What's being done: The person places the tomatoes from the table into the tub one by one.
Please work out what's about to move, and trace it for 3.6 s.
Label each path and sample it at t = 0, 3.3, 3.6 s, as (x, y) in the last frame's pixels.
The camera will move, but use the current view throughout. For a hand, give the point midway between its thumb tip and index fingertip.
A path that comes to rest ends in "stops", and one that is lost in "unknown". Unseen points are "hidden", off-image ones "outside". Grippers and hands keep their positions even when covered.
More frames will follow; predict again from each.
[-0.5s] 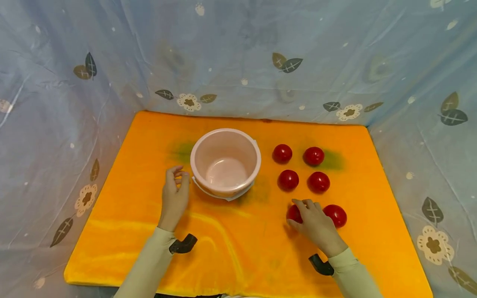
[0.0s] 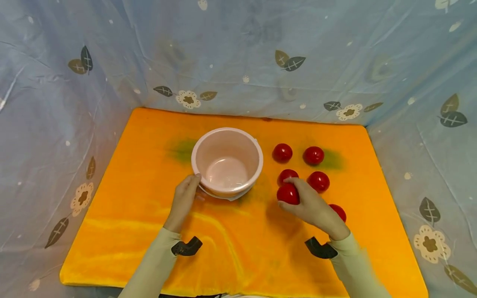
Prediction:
red tomato: (288, 194) (215, 176) (215, 176)
right hand: (284, 194) (213, 158) (221, 154)

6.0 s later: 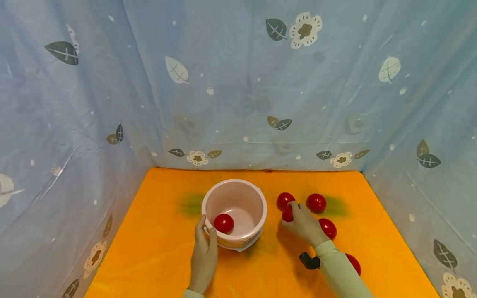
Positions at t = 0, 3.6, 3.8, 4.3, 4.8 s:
red tomato: (288, 214) hidden (238, 215) (240, 212) (240, 212)

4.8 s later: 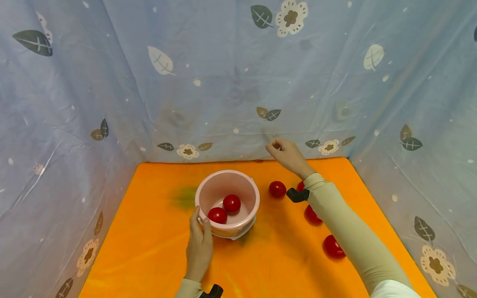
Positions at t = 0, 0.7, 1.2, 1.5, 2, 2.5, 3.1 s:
red tomato: (277, 190) (277, 190) (274, 188) (274, 187) (270, 163) (243, 157) (228, 202)
right hand: (268, 150) (272, 178) (270, 188) (271, 188) (266, 164) (236, 160) (223, 209)

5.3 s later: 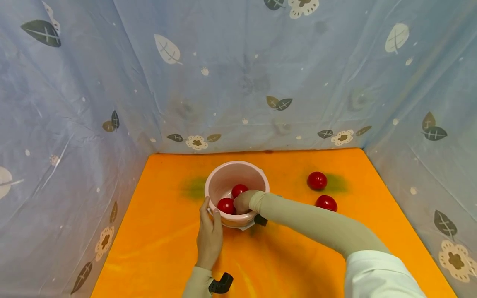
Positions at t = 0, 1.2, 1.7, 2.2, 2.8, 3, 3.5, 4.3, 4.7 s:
red tomato: (344, 243) (344, 243) (342, 233) (341, 229) (284, 165) (242, 155) (216, 180) (222, 189) (221, 189)

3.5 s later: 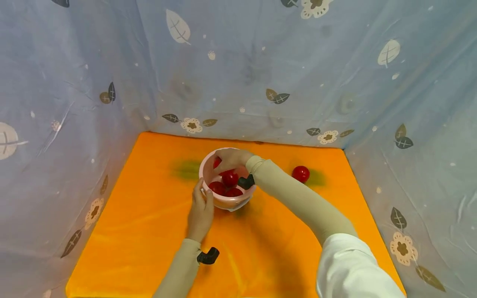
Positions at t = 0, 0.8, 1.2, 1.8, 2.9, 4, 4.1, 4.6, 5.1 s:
red tomato: (218, 163) (218, 174) (217, 174) (216, 175) (219, 180) stops
red tomato: (309, 194) (309, 194) (309, 194) (309, 194) (309, 194) (309, 194) (311, 195) (306, 197) (295, 187)
right hand: (214, 169) (217, 183) (216, 179) (219, 183) (267, 139) (310, 185) (308, 188) (304, 199) (288, 184)

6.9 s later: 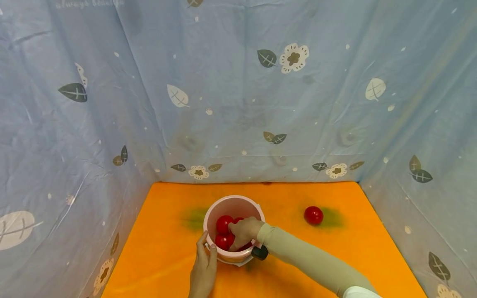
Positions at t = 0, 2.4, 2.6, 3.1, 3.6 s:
right hand: (233, 245) (230, 250) (234, 250) (227, 225) (256, 187)

